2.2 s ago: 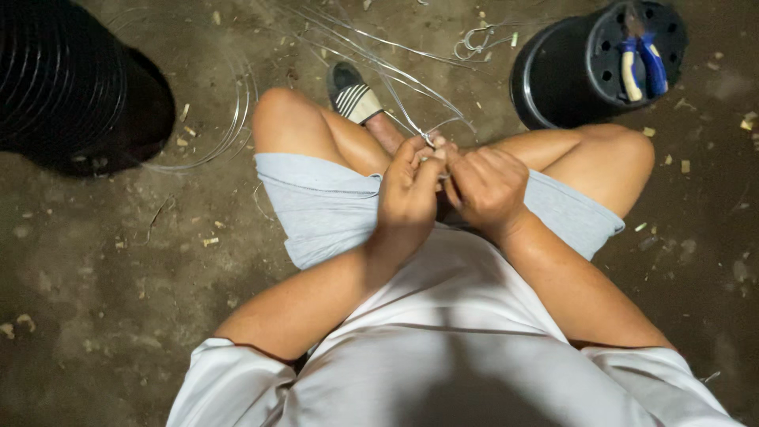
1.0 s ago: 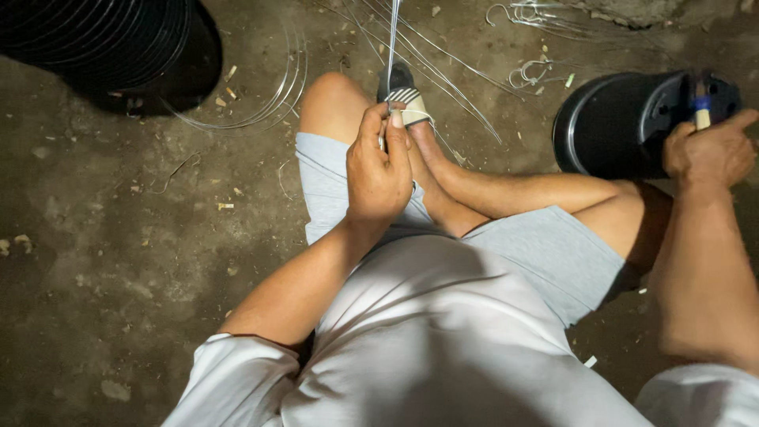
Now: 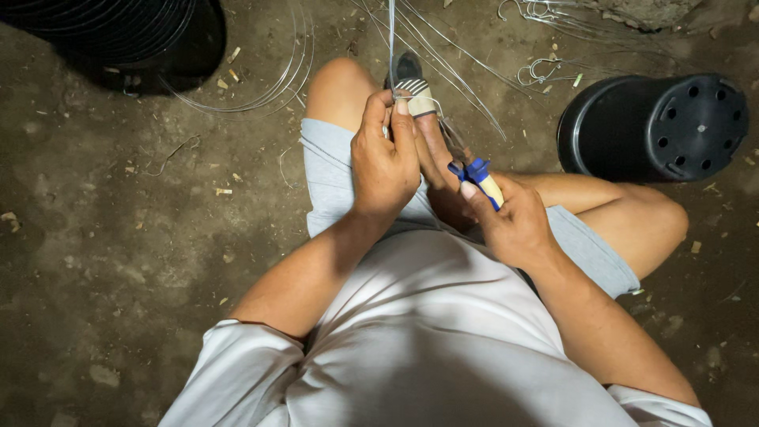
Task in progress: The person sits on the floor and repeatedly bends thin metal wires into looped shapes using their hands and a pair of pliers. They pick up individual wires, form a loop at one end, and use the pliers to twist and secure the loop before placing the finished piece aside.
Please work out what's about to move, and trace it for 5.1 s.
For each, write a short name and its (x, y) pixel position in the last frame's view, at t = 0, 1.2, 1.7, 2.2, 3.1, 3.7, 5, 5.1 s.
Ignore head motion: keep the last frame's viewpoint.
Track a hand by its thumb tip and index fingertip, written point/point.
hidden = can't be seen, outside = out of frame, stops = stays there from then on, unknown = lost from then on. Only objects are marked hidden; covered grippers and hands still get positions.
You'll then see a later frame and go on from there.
pliers with blue and cream handles: (474, 172) (519, 203) (494, 197) (505, 195) (526, 180) (510, 188) (521, 195) (521, 194)
wire bundle with hook: (391, 64) (449, 114) (402, 131) (449, 100) (426, 116) (442, 96) (459, 107) (460, 106)
left hand: (402, 106)/(404, 97) (413, 161)/(426, 174) (402, 139)/(396, 125) (412, 131)/(428, 154) (448, 162)/(415, 111) (425, 138)/(423, 131) (432, 138)/(433, 128) (431, 137)/(437, 138)
right hand: (466, 191)/(468, 198) (519, 216)/(516, 208) (508, 214)/(518, 203) (512, 211)/(520, 203) (534, 196)/(551, 192) (522, 209)/(535, 200) (529, 209)/(541, 203) (528, 209)/(539, 203)

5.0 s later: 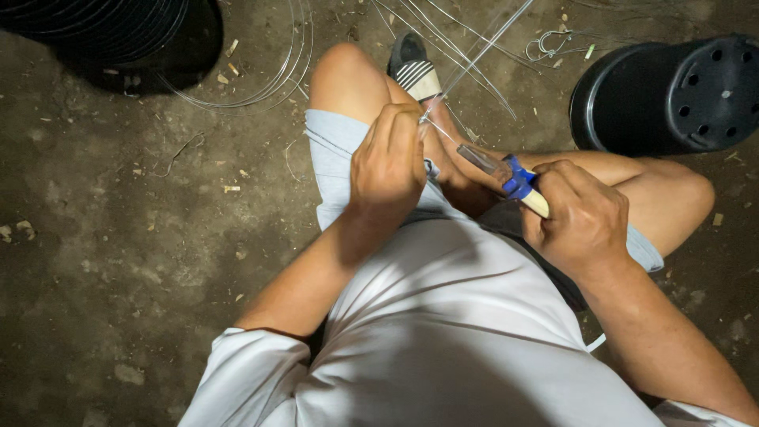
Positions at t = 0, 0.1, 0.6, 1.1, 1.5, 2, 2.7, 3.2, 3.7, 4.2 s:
wire bundle with hook: (448, 90) (449, 89) (478, 100) (437, 85) (460, 92) (467, 104) (477, 102) (488, 104) (479, 94) (488, 111)
left hand: (421, 125)/(422, 115) (421, 124)/(427, 125) (430, 124)/(449, 154) (440, 147)/(425, 106) (438, 137)/(436, 141) (459, 165)/(466, 153) (443, 137)/(451, 152) (441, 130)/(458, 146) (447, 140)/(440, 121) (460, 157)/(466, 180)

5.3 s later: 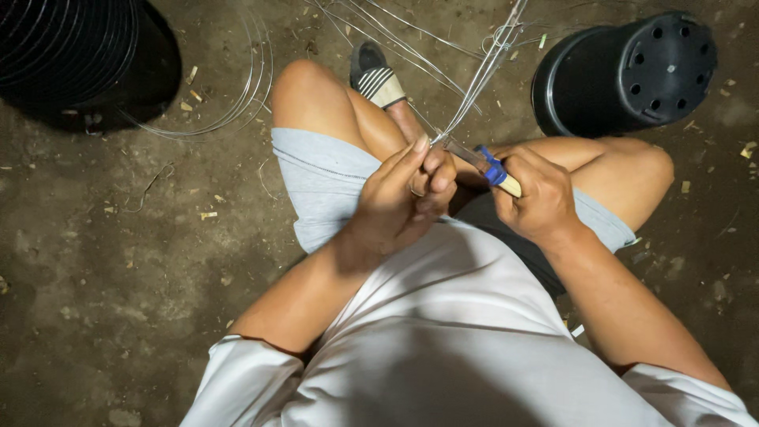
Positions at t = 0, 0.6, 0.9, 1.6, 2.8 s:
pliers with blue and cream handles: (493, 171) (491, 165) (493, 172) (480, 157) (492, 168)
wire bundle with hook: (463, 107) (453, 99) (463, 113) (443, 96) (452, 108)
left hand: (417, 140)/(430, 164) (417, 131)/(432, 158) (418, 147)/(431, 171) (414, 140)/(408, 131) (430, 151)/(429, 152)

